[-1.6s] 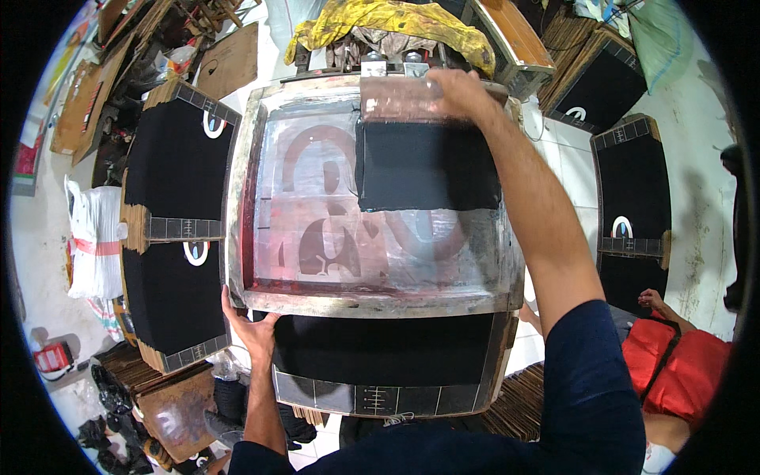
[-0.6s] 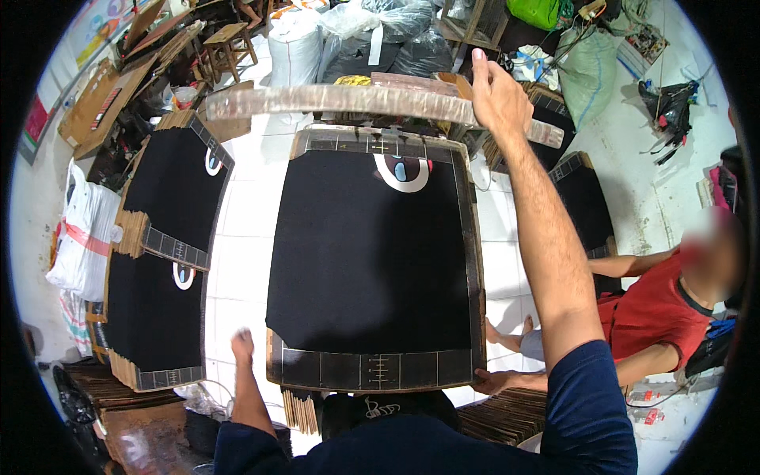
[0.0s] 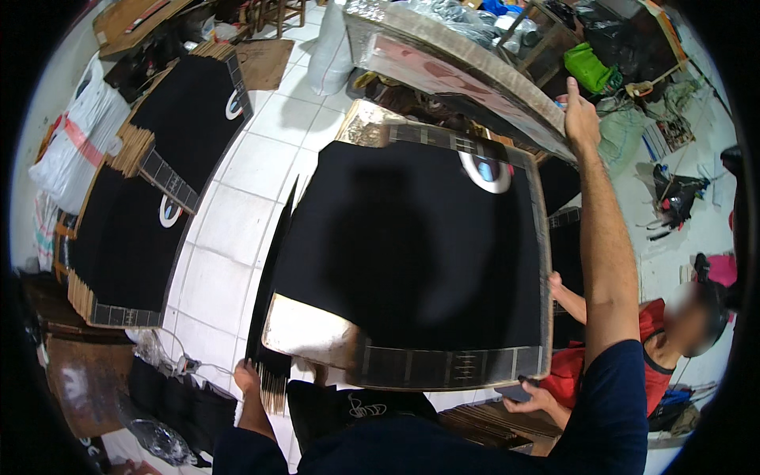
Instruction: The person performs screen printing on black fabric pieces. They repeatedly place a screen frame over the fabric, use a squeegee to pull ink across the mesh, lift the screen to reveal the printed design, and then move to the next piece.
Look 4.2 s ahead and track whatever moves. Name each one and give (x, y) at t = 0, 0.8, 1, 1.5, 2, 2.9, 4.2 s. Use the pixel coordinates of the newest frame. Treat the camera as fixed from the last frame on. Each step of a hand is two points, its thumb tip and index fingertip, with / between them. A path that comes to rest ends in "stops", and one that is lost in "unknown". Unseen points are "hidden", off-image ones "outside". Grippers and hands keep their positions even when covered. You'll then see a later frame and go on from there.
wooden screen printing frame: (463, 81) (463, 66) (464, 66) (468, 76) (478, 73) (459, 85) (386, 206)
board with black printed fabric: (271, 291) (107, 248) (178, 249) (353, 257) (388, 258) (391, 253) (403, 293)
right hand: (568, 79)/(560, 99) (564, 61)/(563, 73) (565, 63)/(564, 75) (562, 74)/(559, 86) (568, 62)/(567, 86) (573, 49)/(575, 66) (449, 150)/(459, 134)

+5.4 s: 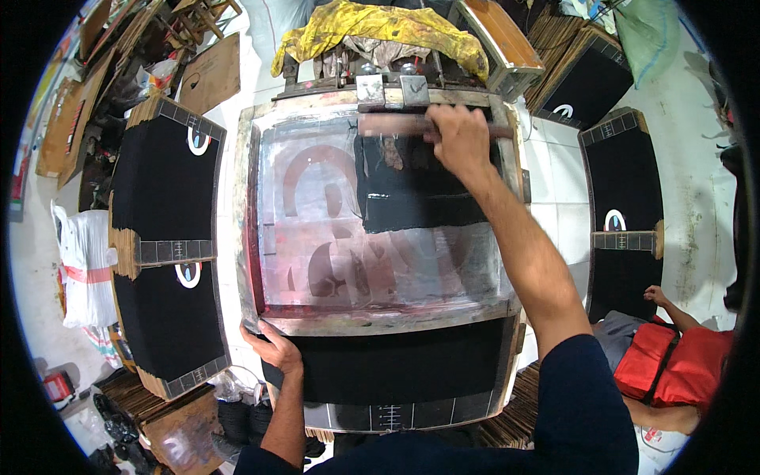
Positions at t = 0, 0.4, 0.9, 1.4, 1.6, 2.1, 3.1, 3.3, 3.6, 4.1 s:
wooden screen printing frame: (380, 214) (378, 215) (380, 214) (378, 214) (375, 216) (379, 220) (404, 68) (410, 67) (450, 60) (346, 26)
wooden squeegee: (433, 126) (441, 209) (444, 215) (444, 198) (432, 124) (434, 109) stops
left hand: (260, 323)/(239, 323) (258, 322)/(239, 321) (298, 328)/(230, 315) (297, 334)/(229, 319) (296, 335)/(231, 321) (291, 340)/(224, 326) (400, 326)/(380, 292) (399, 326)/(379, 291) (368, 325)/(343, 296) (297, 382)/(298, 380)
right hand: (435, 139)/(434, 125) (448, 211)/(440, 196) (449, 215)/(445, 203) (446, 202)/(444, 181) (436, 134)/(432, 111) (462, 266)/(473, 234) unknown

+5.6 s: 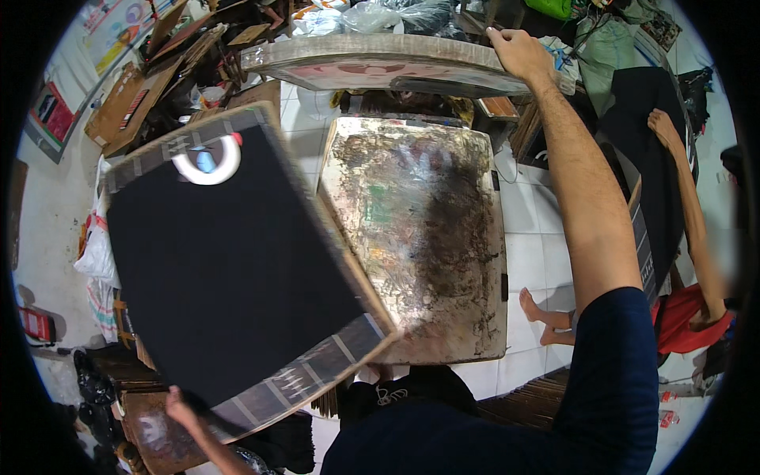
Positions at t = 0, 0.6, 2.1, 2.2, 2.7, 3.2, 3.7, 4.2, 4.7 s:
wooden screen printing frame: (398, 65) (407, 63) (396, 197) (395, 200) (393, 203) (396, 205) (396, 207) (398, 199) (397, 199)
wooden squeegee: (433, 127) (433, 127) (433, 127) (433, 127) (433, 129) (438, 173) (436, 156) (439, 184) (439, 175)
board with black printed fabric: (237, 273) (401, 256) (415, 249) stops
left hand: (171, 386)/(179, 389) (311, 318)/(291, 317) (305, 251)/(322, 265) (309, 258)/(315, 279) (296, 266)/(280, 273) (296, 268)/(281, 273) (297, 266)/(280, 271) (328, 273)/(282, 249) (326, 271)/(281, 247)
right hand: (489, 33)/(498, 36) (490, 29)/(497, 33) (442, 190)/(451, 162) (436, 160)/(445, 128) (431, 138)/(434, 128) (439, 180)/(439, 169) (439, 166)/(437, 155) (444, 191)/(440, 179) (441, 182)/(439, 167)

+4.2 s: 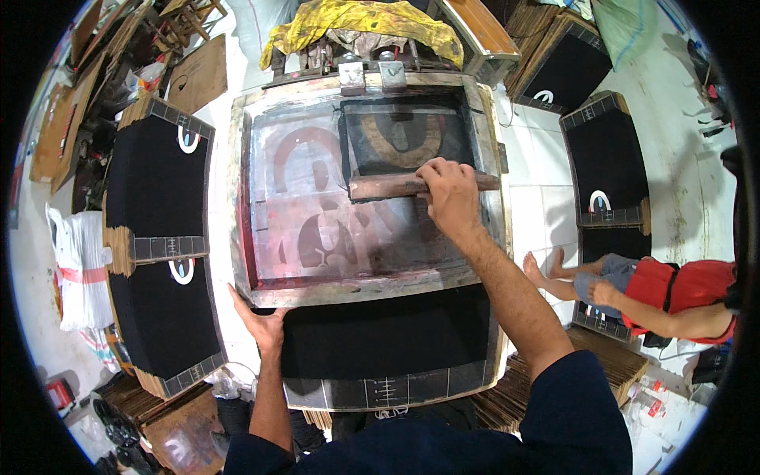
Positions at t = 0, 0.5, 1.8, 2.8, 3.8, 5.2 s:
wooden screen printing frame: (366, 190) (364, 192) (324, 26) outside (336, 9) (389, 63)
wooden squeegee: (424, 185) (423, 168) hidden hidden hidden hidden
board with black printed fabric: hidden hidden hidden (198, 372) (339, 328) (393, 326)
left hand: (290, 305)/(230, 288) (286, 309)/(227, 291) (269, 357)/(272, 359) (173, 403)/(169, 401) (269, 372)/(261, 381) (245, 311)/(226, 294)
right hand: (431, 187)/(424, 173) (426, 172)/(421, 150) outside unknown

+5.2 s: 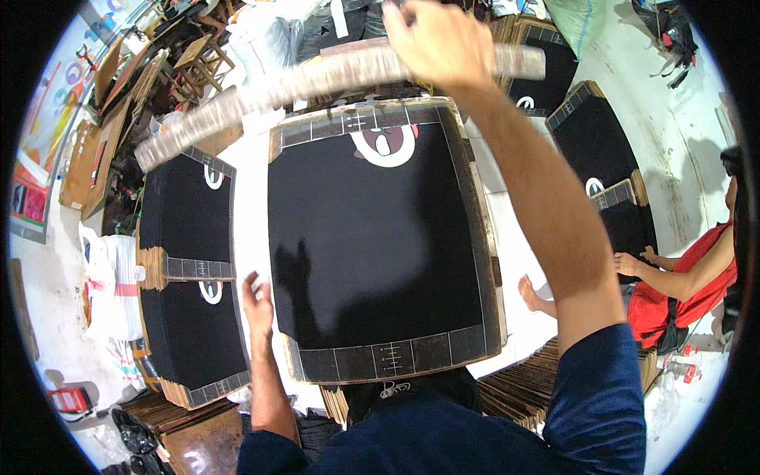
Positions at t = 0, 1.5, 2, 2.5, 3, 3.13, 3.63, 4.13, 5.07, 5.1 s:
wooden screen printing frame: (338, 81) (366, 197) (366, 200) (362, 194) (363, 193) (362, 192) (362, 189) (312, 125) (325, 47) (322, 41)
wooden squeegee: hidden (396, 156) (388, 128) (398, 171) (398, 160) (393, 143) (380, 103) (380, 103) hidden hidden
left hand: (267, 281)/(253, 275) (278, 289)/(259, 296) (277, 288)/(259, 295) (308, 288)/(256, 276) (305, 286)/(253, 277) (305, 286)/(253, 278) (301, 286)/(248, 274) outside (336, 383)/(336, 382) (334, 383)/(332, 381)
right hand: (395, 14)/(413, 28) (404, 164)/(397, 150) (395, 139)/(389, 127) (409, 178)/(400, 168) (406, 166)/(397, 150) (399, 148)/(392, 132) (406, 180)/(406, 162) (400, 54)/(419, 43) outside outside

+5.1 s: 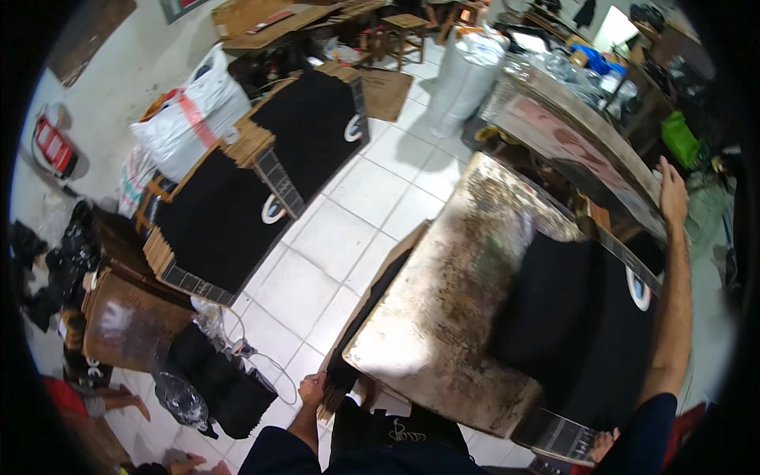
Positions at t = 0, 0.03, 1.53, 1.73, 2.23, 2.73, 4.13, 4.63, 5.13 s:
wooden screen printing frame: (576, 145) (577, 138) (581, 150) (589, 149) (583, 142) (602, 163) (489, 258) stops
wooden squeegee: hidden hidden hidden hidden hidden hidden (563, 220) (565, 211) (558, 261)
board with black printed fabric: (366, 309) (366, 307) (459, 296) (474, 304) (477, 300) (483, 299) (450, 360) stops
left hand: (323, 374)/(321, 373) (323, 373)/(320, 370) (341, 334)/(324, 327) (358, 338)/(335, 328) (363, 329)/(339, 314) (369, 319)/(342, 294) (388, 269)/(362, 259) (386, 270)/(359, 261) (398, 275)/(366, 251)
right hand: (662, 159)/(659, 164) (663, 158)/(660, 165) (652, 160)/(652, 162) (657, 156)/(655, 163) (663, 138)/(666, 151) (650, 161)/(646, 167) (549, 231)/(555, 223) (551, 222)/(556, 214) (539, 278)/(542, 266)

